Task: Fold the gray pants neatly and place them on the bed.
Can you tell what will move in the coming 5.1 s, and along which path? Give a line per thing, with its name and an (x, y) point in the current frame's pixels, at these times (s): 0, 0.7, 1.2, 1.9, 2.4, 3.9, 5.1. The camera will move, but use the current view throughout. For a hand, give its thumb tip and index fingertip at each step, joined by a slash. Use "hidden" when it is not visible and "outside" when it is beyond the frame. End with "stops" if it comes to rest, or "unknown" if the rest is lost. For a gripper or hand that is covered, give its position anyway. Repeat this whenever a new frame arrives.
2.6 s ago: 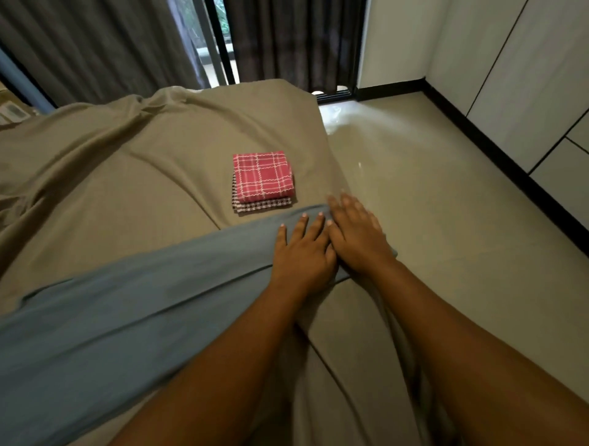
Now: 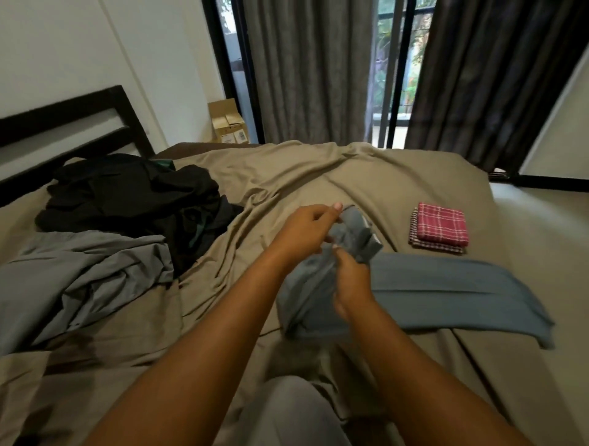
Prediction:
blue-gray pants: (387, 290) (421, 286) (403, 289) (298, 285) (314, 300) (415, 282) (427, 300)
left hand: (337, 203)/(340, 224) (365, 302)/(350, 277) (338, 277)/(316, 285) (206, 265)/(200, 256) (275, 219)/(273, 196) (391, 277)/(382, 244) (401, 283)/(386, 256)
right hand: (338, 251)/(330, 251) (465, 295)/(464, 286) (416, 281)/(431, 258) (278, 307)/(298, 272) (289, 220)/(280, 237) (466, 254)/(460, 257) (462, 301)/(483, 280)

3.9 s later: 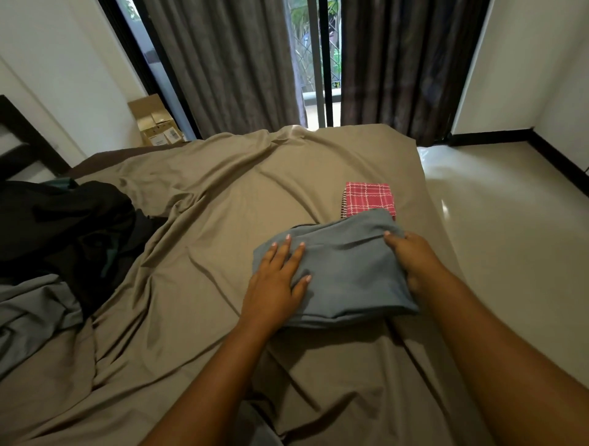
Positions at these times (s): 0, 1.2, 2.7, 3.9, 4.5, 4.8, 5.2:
blue-gray pants: (341, 271) (358, 285) (355, 268) (347, 305) (350, 289) (354, 196) (361, 143)
left hand: (313, 273)/(301, 238) (331, 273)/(315, 247) (359, 224)/(350, 224) (316, 277)/(297, 289) (335, 282)/(311, 266) (339, 187)/(323, 185) (350, 136)/(333, 143)
right hand: (388, 231)/(385, 235) (390, 280)/(410, 254) (391, 258)/(378, 260) (385, 300)/(403, 312) (375, 285)/(380, 277) (390, 192)/(385, 189) (385, 136)/(385, 138)

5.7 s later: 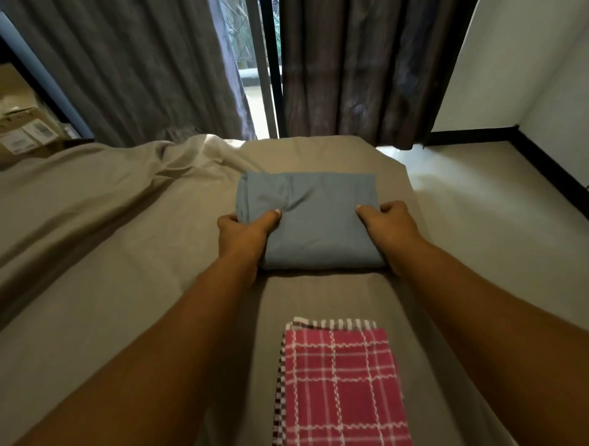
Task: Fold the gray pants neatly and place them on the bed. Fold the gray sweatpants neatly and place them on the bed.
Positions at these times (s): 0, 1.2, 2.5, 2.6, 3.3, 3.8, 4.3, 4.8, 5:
blue-gray pants: (313, 221) (318, 191) stops
left hand: (276, 210)/(242, 219) outside/(80, 379) unknown
right hand: (358, 204)/(376, 207) outside/(210, 355) unknown

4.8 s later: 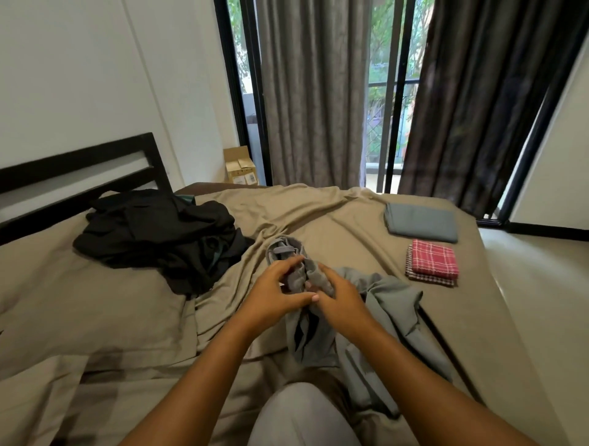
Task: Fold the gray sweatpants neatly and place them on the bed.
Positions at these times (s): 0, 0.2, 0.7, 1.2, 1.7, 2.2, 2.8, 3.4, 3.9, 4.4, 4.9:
gray sweatpants: (364, 317) (345, 315) (340, 295) (352, 325) (358, 243) (350, 226) (324, 262) (345, 326) (330, 317) (325, 324) (325, 324)
left hand: (319, 297)/(302, 257) (304, 277)/(285, 249) (283, 220)/(280, 215) (327, 211)/(320, 220) (295, 88)/(296, 93) (231, 125)/(233, 128) (205, 155)/(205, 156) (195, 313)/(190, 320) (189, 282)/(165, 276) (267, 324)/(258, 301) (456, 362)/(445, 327)
right hand: (307, 282)/(306, 262) (333, 253)/(325, 258) (335, 204)/(325, 207) (302, 263)/(309, 208) (388, 288)/(388, 279) (440, 262)/(448, 253) (478, 284)/(474, 296) (457, 376)/(446, 352) (428, 374)/(421, 347) (424, 382)/(421, 338) (494, 377)/(497, 350)

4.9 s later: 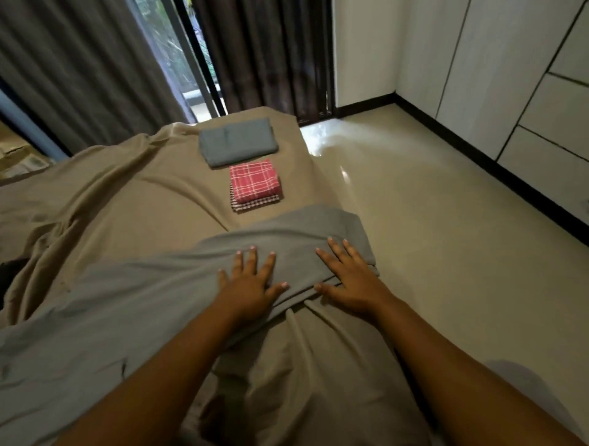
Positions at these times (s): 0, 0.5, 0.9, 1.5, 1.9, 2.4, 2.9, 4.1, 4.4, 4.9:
gray sweatpants: (166, 303) (204, 290) (204, 294) (192, 306) (192, 306) (192, 306) (194, 296) (274, 263) (289, 254) (287, 268)
left hand: (292, 279)/(278, 249) (352, 263)/(348, 249) (356, 277)/(355, 264) (191, 303)/(177, 275) (31, 367)/(3, 352) outside outside (180, 281)/(160, 296) (208, 265)/(201, 286) (216, 257)/(204, 275)
right hand: (321, 275)/(322, 246) (359, 266)/(351, 251) (367, 274)/(363, 268) (229, 299)/(231, 267) (180, 301)/(198, 260) (122, 343)/(129, 303) (54, 342)/(110, 309) (353, 207)/(339, 207) (391, 210)/(377, 210) (366, 228)/(370, 240)

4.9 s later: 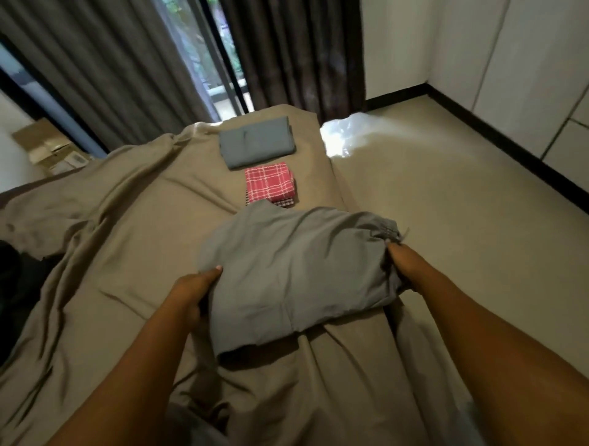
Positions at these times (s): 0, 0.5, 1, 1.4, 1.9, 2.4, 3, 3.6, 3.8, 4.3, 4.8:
gray sweatpants: (299, 271) (277, 265) (161, 325) (187, 309) (176, 312) (176, 312) (179, 312) (180, 305) (188, 302) (240, 276) (235, 277)
left hand: (224, 263)/(214, 280) (166, 244)/(155, 237) (43, 344)/(22, 342) (68, 330)/(47, 325) (153, 311)/(150, 283) (76, 320)/(58, 308) (86, 352)/(51, 359) (71, 313)/(67, 314) (111, 289)/(110, 286) (222, 288)/(214, 265) (220, 284)/(205, 264)
right hand: (379, 236)/(385, 248) (349, 236)/(373, 248) (234, 266)/(257, 254) (263, 254)/(280, 251) (144, 313)/(145, 281) (183, 274)/(205, 242) (178, 319)/(192, 279) (78, 310)/(85, 314) (96, 275)/(92, 294) (271, 237)/(274, 228) (223, 280)/(231, 250)

